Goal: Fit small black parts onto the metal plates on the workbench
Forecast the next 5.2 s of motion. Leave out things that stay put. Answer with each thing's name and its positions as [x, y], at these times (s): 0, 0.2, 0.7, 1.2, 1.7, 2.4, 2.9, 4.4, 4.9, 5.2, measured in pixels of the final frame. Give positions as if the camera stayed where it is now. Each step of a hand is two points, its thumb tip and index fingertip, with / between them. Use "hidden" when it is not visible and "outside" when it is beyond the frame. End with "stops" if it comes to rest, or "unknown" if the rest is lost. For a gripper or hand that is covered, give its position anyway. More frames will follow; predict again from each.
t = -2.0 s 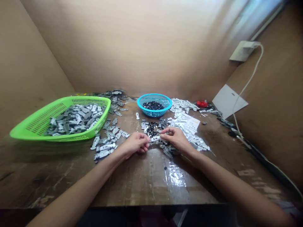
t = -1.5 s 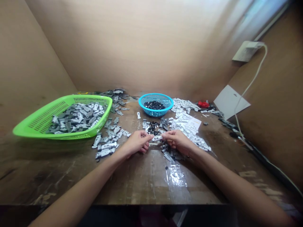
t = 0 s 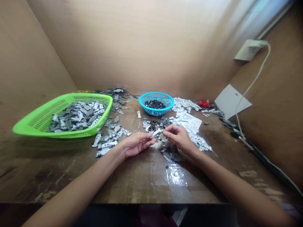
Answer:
metal plate assembly: [157, 134] [157, 134] [157, 135] [157, 134] [158, 138] [158, 143] [157, 139] [156, 142] stops
left hand: [152, 135]/[154, 136] [152, 136]/[154, 137] [153, 136]/[155, 139] [153, 136]/[154, 138] [156, 139]/[155, 142] [159, 143]/[157, 146] [155, 138]/[154, 142] [159, 141]/[159, 143] [158, 140]/[157, 143] [159, 144]/[157, 146]
right hand: [165, 133]/[166, 134] [166, 135]/[165, 135] [165, 138]/[163, 137] [165, 136]/[162, 135] [166, 132]/[162, 131] [162, 140]/[161, 143] [162, 139]/[160, 141] [161, 137]/[162, 142] [160, 138]/[162, 143] [160, 142]/[163, 146]

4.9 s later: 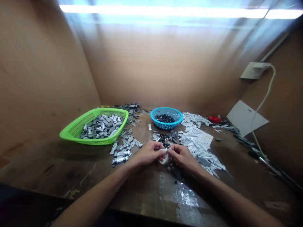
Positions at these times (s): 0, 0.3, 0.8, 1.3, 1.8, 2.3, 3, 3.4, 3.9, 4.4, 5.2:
metal base plate: hidden hidden hidden [157, 138] [163, 145] [164, 146] [164, 145] [164, 145] [166, 146] [166, 146] [167, 149]
left hand: [168, 151]/[166, 155] [169, 155]/[167, 157] [130, 122]/[126, 113] [158, 142]/[161, 135] [161, 145]/[160, 143] [161, 144]/[159, 144] [161, 145]/[159, 143] [160, 144]/[159, 143] [162, 145]/[160, 145] [161, 145]/[160, 145] [163, 148]/[160, 152]
right hand: [170, 150]/[171, 155] [169, 153]/[172, 158] [159, 134]/[160, 135] [163, 140]/[160, 137] [171, 148]/[170, 147] [173, 145]/[171, 144] [171, 147]/[169, 147] [172, 145]/[171, 144] [172, 144]/[172, 150] [173, 142]/[173, 150] [177, 140]/[177, 140]

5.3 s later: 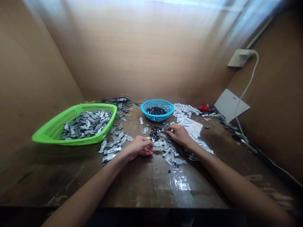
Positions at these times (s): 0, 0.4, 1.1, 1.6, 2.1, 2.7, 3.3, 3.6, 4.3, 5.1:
metal cover plate: hidden hidden hidden hidden hidden [174, 130] [171, 127] [164, 133] [159, 142] [159, 142]
right hand: [168, 131]/[167, 131] [163, 132]/[161, 131] [160, 143]/[159, 144] [160, 143]/[158, 143] [174, 128]/[170, 127] [179, 132]/[176, 130] [178, 127]/[175, 127] [171, 134]/[167, 131] [164, 139]/[165, 139] [164, 139]/[164, 139]

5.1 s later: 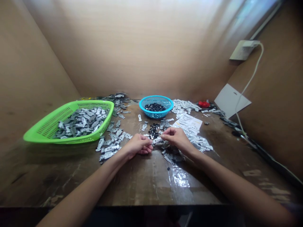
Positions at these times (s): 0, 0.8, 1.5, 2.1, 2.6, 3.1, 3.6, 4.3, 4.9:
metal base plate: hidden hidden hidden hidden hidden hidden [143, 142] [143, 142] [153, 139]
left hand: [154, 142]/[152, 146] [154, 140]/[152, 144] [154, 140]/[151, 143] [156, 138]/[154, 140] [158, 143]/[157, 143] [158, 141]/[157, 142] [108, 114]/[105, 108] [144, 129]/[142, 128] [151, 140]/[149, 140]
right hand: [163, 136]/[163, 136] [163, 136]/[162, 139] [163, 139]/[162, 142] [161, 139]/[159, 143] [162, 136]/[162, 139] [160, 140]/[163, 146] [167, 133]/[164, 129] [160, 136]/[158, 136] [165, 133]/[161, 132]

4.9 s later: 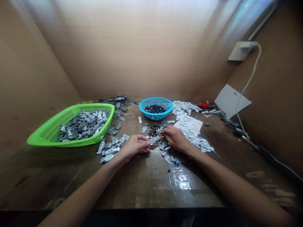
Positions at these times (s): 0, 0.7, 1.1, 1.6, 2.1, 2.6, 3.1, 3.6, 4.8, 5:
metal base plate: [153, 141] [155, 141] [155, 141] [158, 144] [158, 143] [157, 143] [156, 145] [156, 147] [154, 147] [153, 147]
left hand: [151, 142]/[149, 142] [154, 144]/[152, 143] [154, 144]/[152, 143] [156, 148]/[155, 147] [156, 147]/[154, 146] [153, 141]/[152, 142] [153, 146]/[150, 150] stops
right hand: [165, 135]/[161, 134] [163, 142]/[160, 141] [164, 136]/[162, 136] [161, 140]/[161, 143] [162, 138]/[162, 140] [163, 137]/[166, 144] [163, 134]/[162, 134] [157, 136]/[155, 135] [155, 148]/[153, 148] [155, 148]/[153, 147]

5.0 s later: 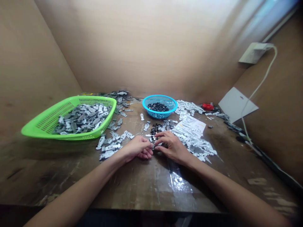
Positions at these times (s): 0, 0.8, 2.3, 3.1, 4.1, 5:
metal cover plate: hidden hidden [172, 129] [164, 138] [159, 144] [158, 144]
right hand: [158, 148]/[156, 147] [179, 127]/[178, 128] [176, 125]/[175, 129] [170, 136]/[167, 133] [165, 141]/[164, 140] [165, 141]/[164, 146]

